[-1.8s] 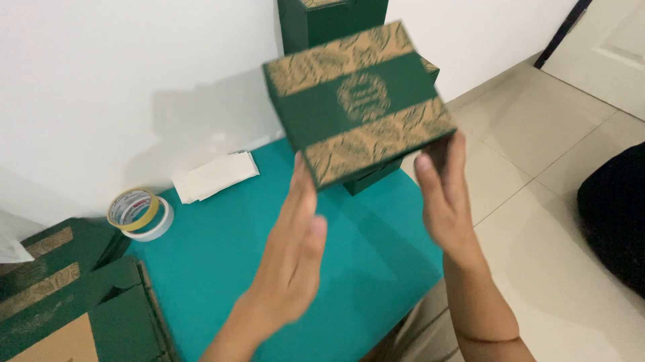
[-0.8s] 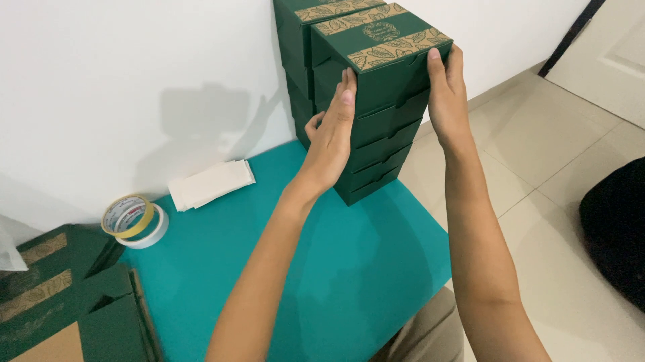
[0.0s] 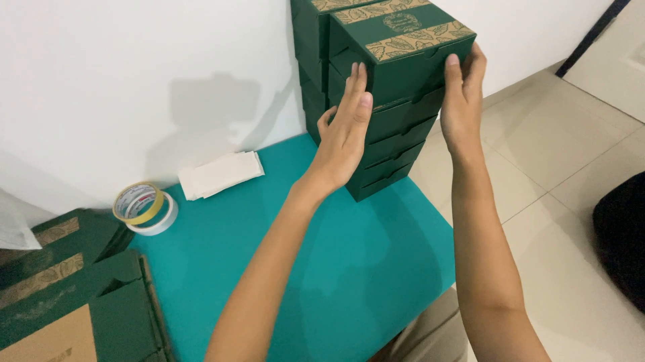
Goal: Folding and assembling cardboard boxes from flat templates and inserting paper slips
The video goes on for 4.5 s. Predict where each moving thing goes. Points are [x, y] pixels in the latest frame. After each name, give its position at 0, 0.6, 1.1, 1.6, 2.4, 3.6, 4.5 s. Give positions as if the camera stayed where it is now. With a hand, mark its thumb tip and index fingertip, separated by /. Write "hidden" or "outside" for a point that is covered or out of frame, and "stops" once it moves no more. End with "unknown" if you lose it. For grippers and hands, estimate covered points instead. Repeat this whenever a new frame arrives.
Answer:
assembled green box with gold leaf bands: [401, 50] [376, 81] stops
green and brown flat box template: [58, 327] [58, 327] [58, 327] [65, 336] [61, 341] [68, 332] [69, 339]
left hand: [368, 100]/[365, 66] [238, 277]/[216, 236] outside outside outside outside outside
right hand: [457, 59]/[467, 38] [274, 221]/[274, 211] [169, 359]/[157, 350] outside outside outside [165, 335]/[158, 318]

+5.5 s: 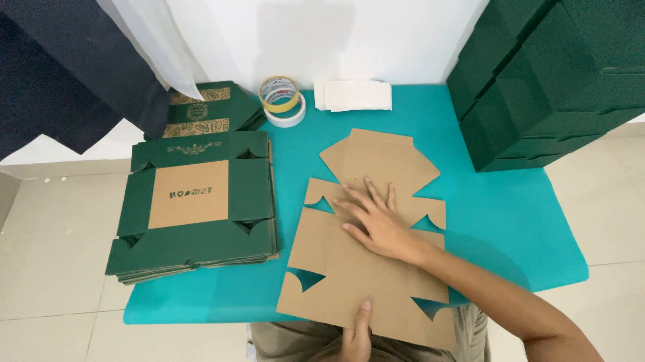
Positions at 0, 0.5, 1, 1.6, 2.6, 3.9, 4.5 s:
green and brown flat box template: [368, 236] [365, 229] [367, 220] [362, 221] [353, 207] stops
left hand: [364, 301]/[357, 305] [380, 296]/[396, 294] [392, 321]/[384, 329] [341, 309]/[351, 288] [338, 264]/[337, 250] [353, 318]/[348, 279] [357, 300]/[352, 254]
right hand: [344, 225]/[334, 201] [322, 237]/[306, 205] [390, 318]/[378, 271] [409, 314]/[378, 291] [392, 261]/[388, 246] [399, 299]/[389, 280] [391, 291]/[404, 277]

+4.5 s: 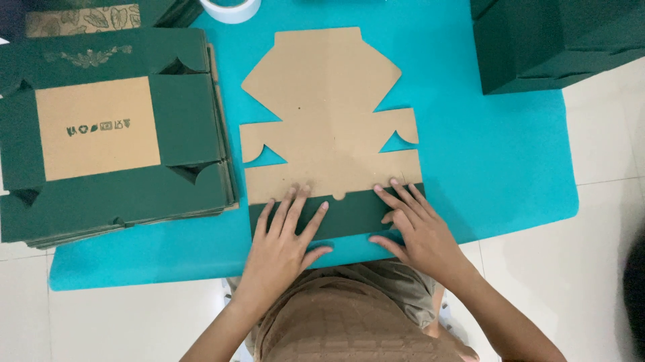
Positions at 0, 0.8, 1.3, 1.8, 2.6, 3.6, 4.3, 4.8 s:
green and brown flat box template: [331, 139] [332, 130] [332, 109] [329, 107] [323, 106] [330, 146] stops
left hand: [333, 250]/[327, 202] [311, 212]/[314, 194] [294, 101]/[294, 80] [299, 107]/[293, 86] [331, 149]/[308, 98] [349, 162]/[343, 111] stops
right hand: [372, 241]/[386, 225] [404, 194]/[378, 187] [373, 99]/[375, 94] [364, 105]/[361, 81] [349, 119]/[346, 86] [381, 167]/[398, 143] [387, 139]/[381, 120] [384, 137]/[373, 104]

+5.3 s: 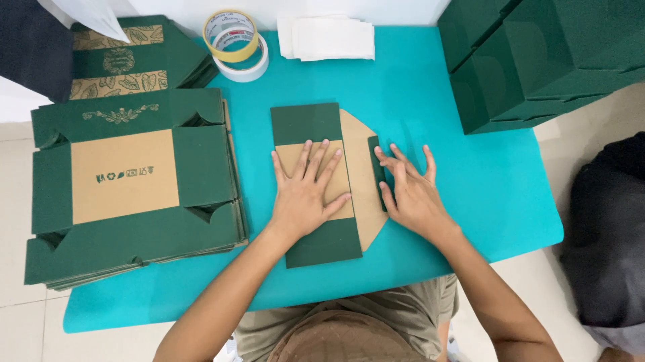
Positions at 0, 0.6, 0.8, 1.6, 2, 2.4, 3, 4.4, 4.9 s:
green and brown flat box template: [330, 183] [330, 184] [330, 184] [329, 184] [331, 184] [332, 179] [339, 170] [348, 158] [346, 158]
left hand: [349, 196]/[342, 152] [351, 197]/[343, 153] [351, 197]/[343, 153] [352, 199]/[341, 154] [354, 193]/[324, 143] [270, 186]/[259, 140] [270, 181]/[269, 151] [384, 196]/[378, 184] [380, 191]/[389, 175]
right hand: [382, 182]/[380, 169] [386, 208]/[387, 201] [387, 216]/[387, 209] [388, 234]/[393, 231] [392, 193]/[395, 178] [414, 182]/[406, 168] [428, 176]/[424, 160] [434, 190]/[429, 179] [428, 188]/[433, 176]

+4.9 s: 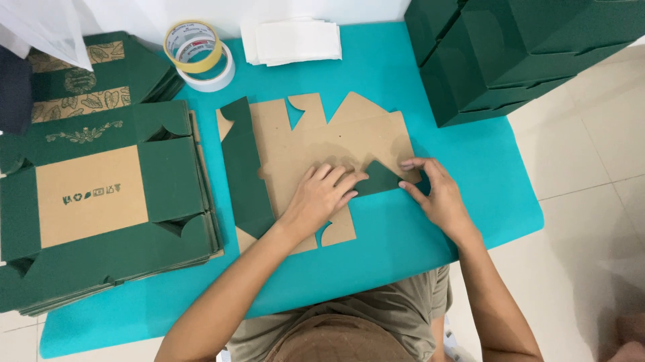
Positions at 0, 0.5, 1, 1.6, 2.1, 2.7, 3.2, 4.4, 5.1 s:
left hand: [354, 191]/[362, 174] [346, 191]/[360, 184] [347, 194]/[361, 186] [350, 190]/[362, 183] [343, 193]/[354, 177] [348, 248]/[323, 204] [327, 215]/[315, 200] [317, 234]/[320, 206] [341, 232]/[336, 201]
right hand: [402, 185]/[406, 172] [406, 198]/[398, 184] [402, 210]/[398, 190] [387, 217]/[374, 193] [370, 218]/[354, 196] [394, 215]/[387, 190] [381, 214]/[364, 196] [369, 218]/[345, 202] [371, 214]/[343, 198]

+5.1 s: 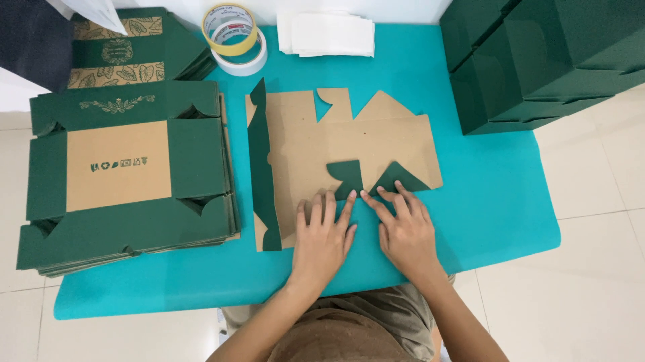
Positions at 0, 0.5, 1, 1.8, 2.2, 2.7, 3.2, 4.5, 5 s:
left hand: [355, 227]/[353, 196] [340, 229]/[336, 199] [331, 248]/[297, 195] [329, 259]/[307, 210] [325, 255]/[308, 214] [307, 214]/[296, 194] [308, 208]/[307, 186] [302, 240]/[294, 212] [269, 234]/[267, 218]
right hand: [387, 213]/[361, 194] [389, 212]/[363, 196] [379, 216]/[372, 198] [404, 213]/[394, 201] [389, 225]/[369, 220] [380, 225]/[364, 210] [375, 221]/[358, 208] [379, 223]/[358, 209] [347, 223]/[337, 206]

